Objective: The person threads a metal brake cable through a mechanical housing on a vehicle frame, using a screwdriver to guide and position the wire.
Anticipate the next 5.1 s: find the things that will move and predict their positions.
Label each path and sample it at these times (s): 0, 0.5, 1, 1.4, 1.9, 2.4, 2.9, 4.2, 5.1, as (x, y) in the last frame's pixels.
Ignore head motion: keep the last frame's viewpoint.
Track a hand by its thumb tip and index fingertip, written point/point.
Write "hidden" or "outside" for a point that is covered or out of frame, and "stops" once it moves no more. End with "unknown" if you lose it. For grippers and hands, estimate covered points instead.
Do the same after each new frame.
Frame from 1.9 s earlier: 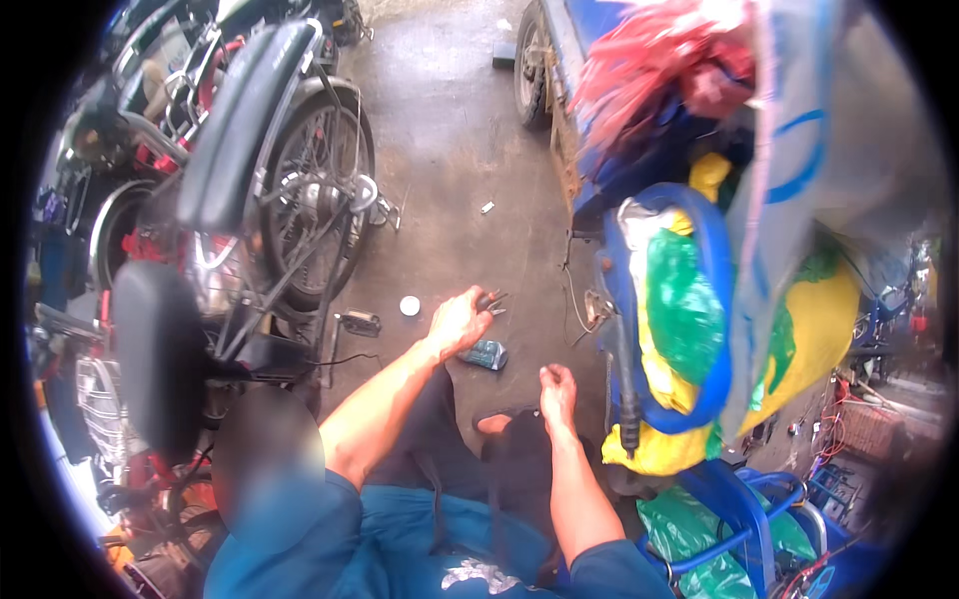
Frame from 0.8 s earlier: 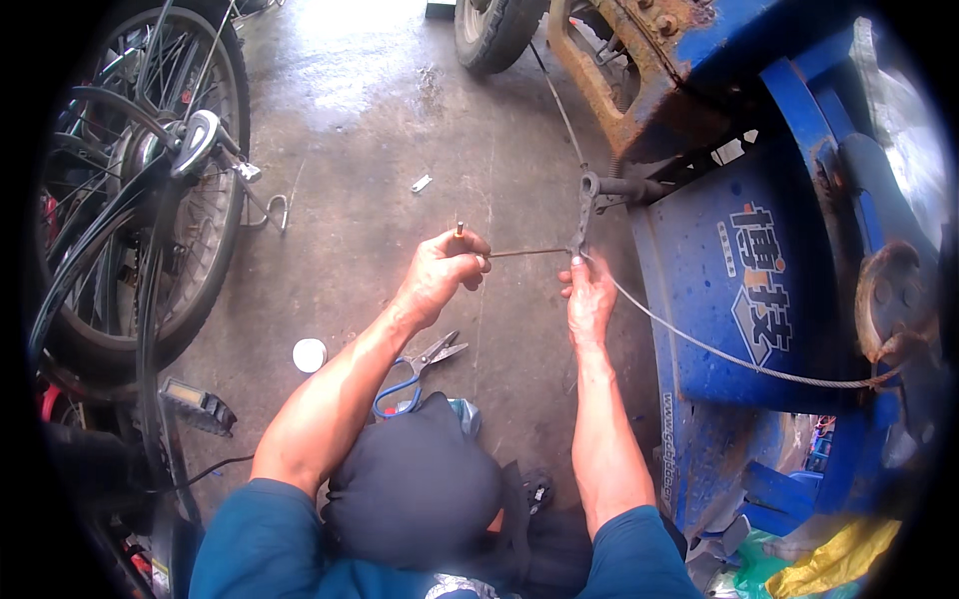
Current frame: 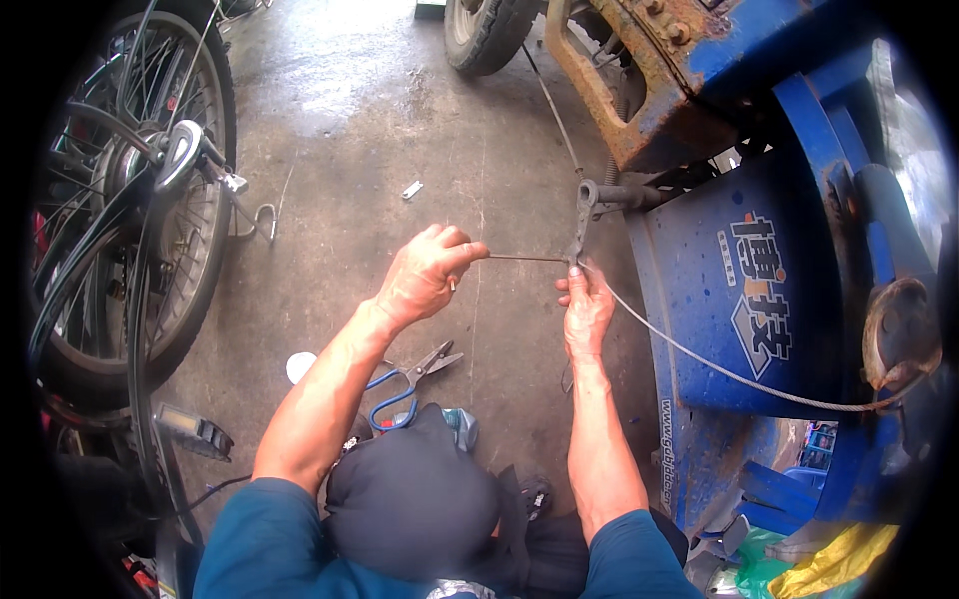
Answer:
T-handle hex screwdriver with black and orange grip: (485, 256) (474, 264) (465, 268) (516, 266) (531, 267) (538, 263) (545, 262) (514, 262) (528, 272)
steel brake cable: (701, 361) (699, 362) (708, 358) (706, 357) (707, 362) (710, 371) (708, 371) (694, 351) (730, 295)
left hand: (456, 263)/(478, 252) (467, 277)/(473, 258) (464, 270)/(462, 268) (522, 279)/(515, 263) (543, 280)/(549, 270) (526, 263)/(529, 256) (535, 264)/(538, 259) (537, 264)/(538, 270) (546, 274)/(555, 273)
right hand: (573, 268)/(578, 255) (571, 268)/(576, 256) (580, 269)/(583, 261) (581, 267)/(586, 261) (581, 268)/(585, 262) (579, 271)/(580, 267) (583, 272)/(581, 268) (583, 282)/(576, 286) (602, 243)/(602, 258)

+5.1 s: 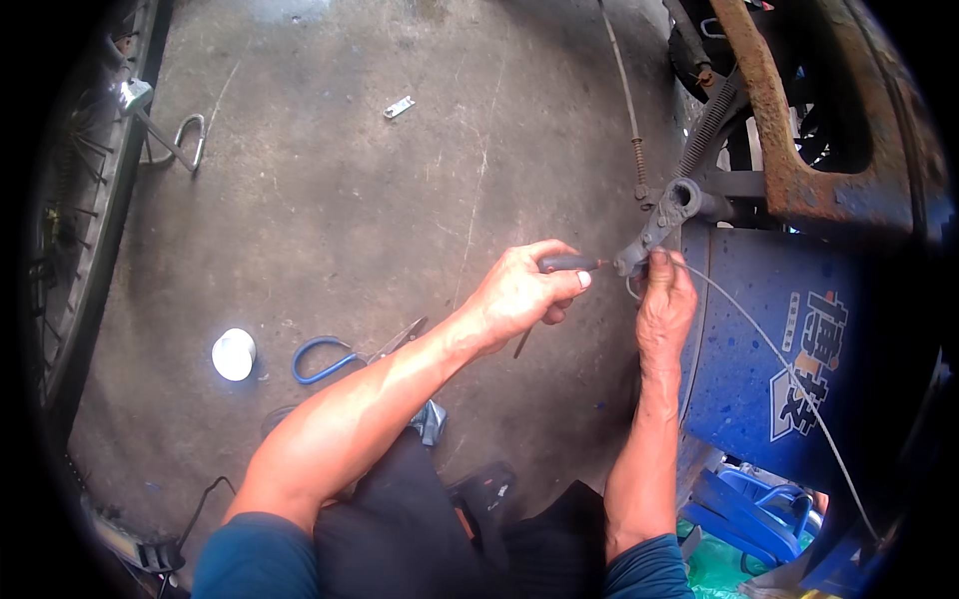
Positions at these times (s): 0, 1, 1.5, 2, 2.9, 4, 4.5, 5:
T-handle hex screwdriver with black and orange grip: (560, 264) (590, 253) (552, 253) (507, 285) (475, 274) (511, 268) (520, 265) (519, 244)
steel brake cable: (782, 359) (777, 363) (741, 382) (704, 374) (709, 395) (709, 382) (714, 389) (716, 393)
left hand: (592, 278)/(591, 270) (572, 241)/(585, 241) (562, 281)/(556, 259) (528, 305)/(518, 290) (498, 295)/(487, 274) (497, 267)/(493, 249) (506, 266)/(500, 247) (490, 258)/(518, 242)
right hand: (659, 248)/(645, 260) (654, 244)/(627, 257) (640, 255)/(623, 245) (610, 277)/(603, 263) (592, 259)/(603, 243) (603, 269)/(615, 272) stops

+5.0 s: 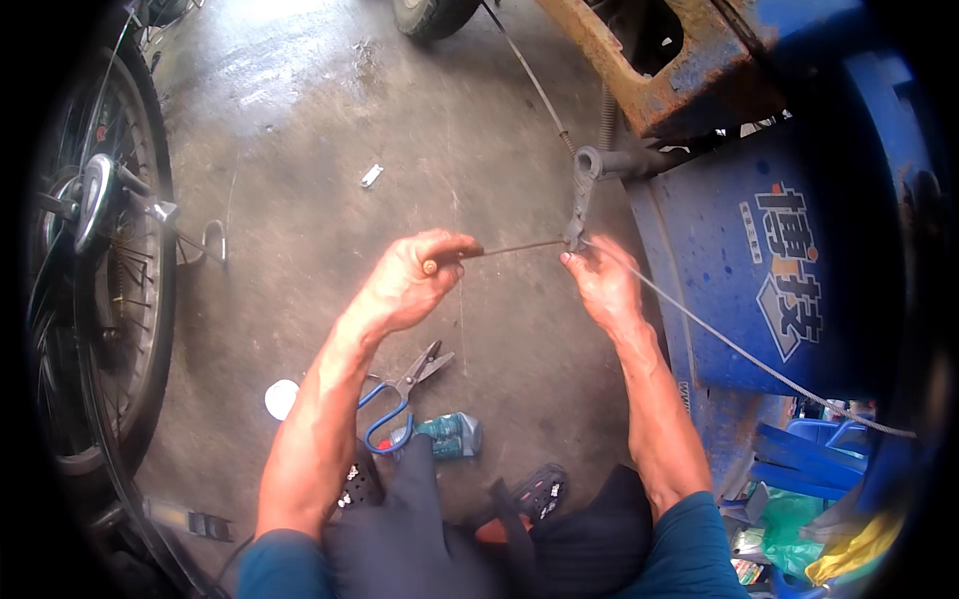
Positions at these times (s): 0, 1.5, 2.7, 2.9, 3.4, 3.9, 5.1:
T-handle hex screwdriver with black and orange grip: (477, 253) (496, 240) (496, 240) (495, 242) (495, 244) (492, 248) (475, 274)
steel brake cable: (716, 335) (757, 277) (739, 303) (740, 302) (736, 300) (737, 301) (759, 296)
left hand: (457, 271)/(475, 252) (444, 255)/(484, 231) (454, 265)/(480, 240) (452, 264)/(478, 237) (454, 269)/(482, 240) (456, 267)/(481, 247) (459, 279)/(470, 276)
right hand: (569, 256)/(578, 249) (618, 179)/(579, 210) (625, 189)/(583, 226) (623, 191)/(582, 229) (623, 191)/(582, 228) (622, 191)/(581, 228) (610, 193)/(570, 215)

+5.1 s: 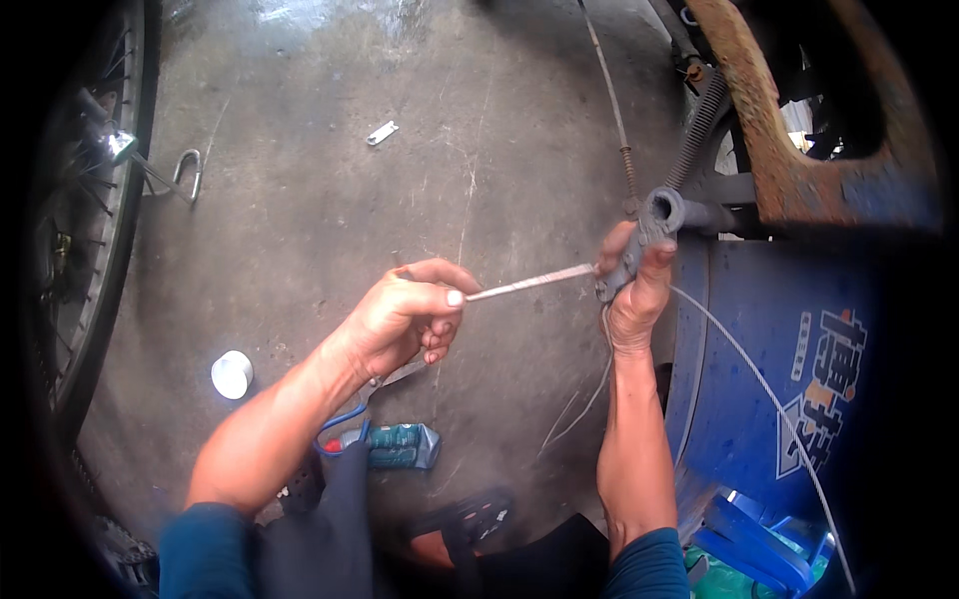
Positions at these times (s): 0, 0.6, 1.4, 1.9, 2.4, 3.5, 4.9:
T-handle hex screwdriver with black and orange grip: (479, 295) (426, 316) (368, 322) (360, 321) (361, 320) (439, 277) (452, 287)
steel brake cable: (773, 395) (719, 404) (720, 399) (711, 368) (717, 394) (704, 369) (688, 344)
left hand: (460, 299)/(472, 294) (434, 359)/(437, 339) (359, 378)/(364, 353) (344, 376)/(351, 354) (352, 373)/(353, 352) (410, 271)/(415, 264) (428, 281)/(430, 274)
right hand: (674, 250)/(611, 252) (587, 302)/(571, 291) (569, 344)/(567, 332) (574, 331)/(579, 319) (606, 302)/(614, 293) (573, 332)/(582, 306) (585, 330)/(595, 304)

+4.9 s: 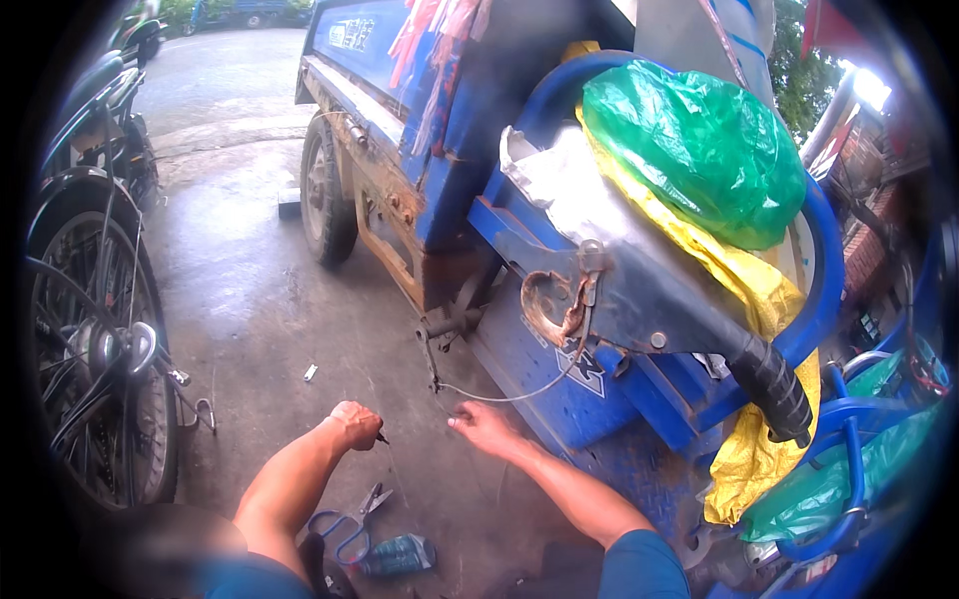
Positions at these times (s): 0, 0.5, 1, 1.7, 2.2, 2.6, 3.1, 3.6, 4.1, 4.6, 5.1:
T-handle hex screwdriver with black and orange grip: (381, 437) (378, 437) (374, 446) (380, 446) (386, 448) (383, 450) (379, 458) (383, 450) (384, 377) (371, 348) (374, 426)
steel brake cable: (536, 391) (533, 392) (519, 387) (536, 382) (558, 373) (549, 375) (573, 387) (598, 391) (595, 389) (591, 385) (587, 382)
left hand: (365, 438)/(366, 436) (362, 436)/(364, 436) (357, 441)/(359, 441) (364, 441)/(366, 440) (367, 444)/(367, 443) (367, 447)/(367, 445) (363, 455)/(364, 453) (368, 447)/(371, 445) (390, 380)/(384, 384) (365, 342)/(366, 348) (367, 427)/(370, 426)
right hand: (452, 417)/(460, 405) (464, 443)/(470, 435) (471, 454)/(478, 448) (475, 458)/(481, 446) (477, 453)/(484, 445) (462, 434)/(472, 430) (429, 398)/(422, 402) (429, 395)/(421, 396) (439, 397)/(447, 389) (443, 389)/(451, 380) (439, 391)/(454, 384)

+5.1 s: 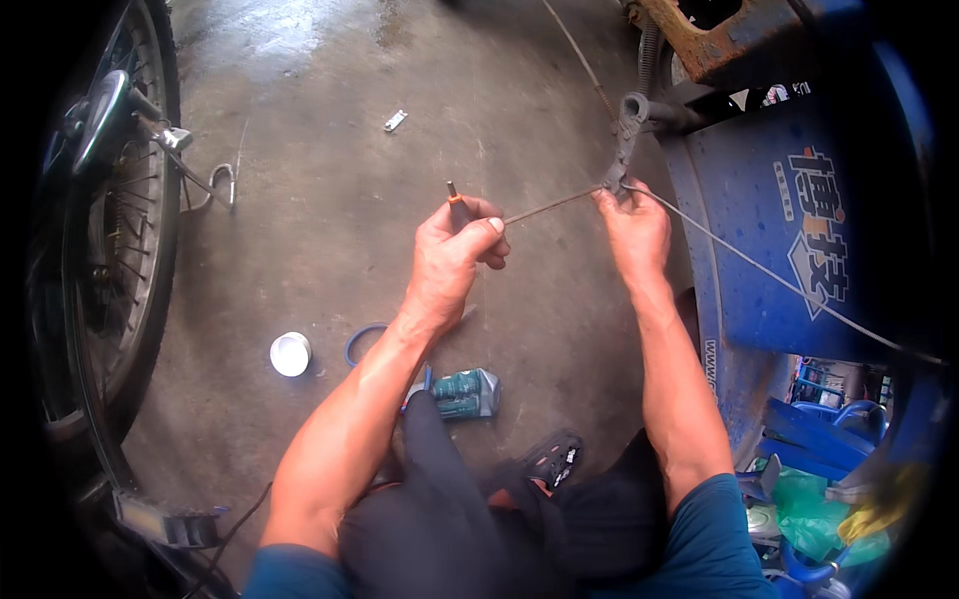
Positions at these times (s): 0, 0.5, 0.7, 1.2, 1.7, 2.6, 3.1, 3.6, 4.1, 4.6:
T-handle hex screwdriver with black and orange grip: (506, 220) (517, 216) (515, 214) (520, 190) (530, 193) (528, 174) (524, 178) (541, 184) (543, 166) (525, 181)
steel brake cable: (757, 267) (762, 270) (763, 270) (762, 278) (756, 281) (758, 271) (753, 265) (770, 274) (757, 261) (755, 292)
left hand: (495, 219)/(497, 217) (506, 215)/(507, 214) (505, 213)/(506, 211) (508, 203)/(517, 190) (506, 207)/(527, 190) (511, 179)/(521, 168) (515, 185)/(513, 179) (529, 183)/(530, 172) (536, 130)/(540, 134) (482, 132)/(489, 141)
right hand: (600, 192)/(616, 189) (602, 190)/(613, 186) (602, 189)/(612, 185) (602, 190)/(611, 187) (621, 149)/(605, 188) (601, 154)/(603, 192) (601, 154)/(608, 192) (617, 150)/(606, 194) (615, 150)/(604, 194) (605, 163)/(595, 191)

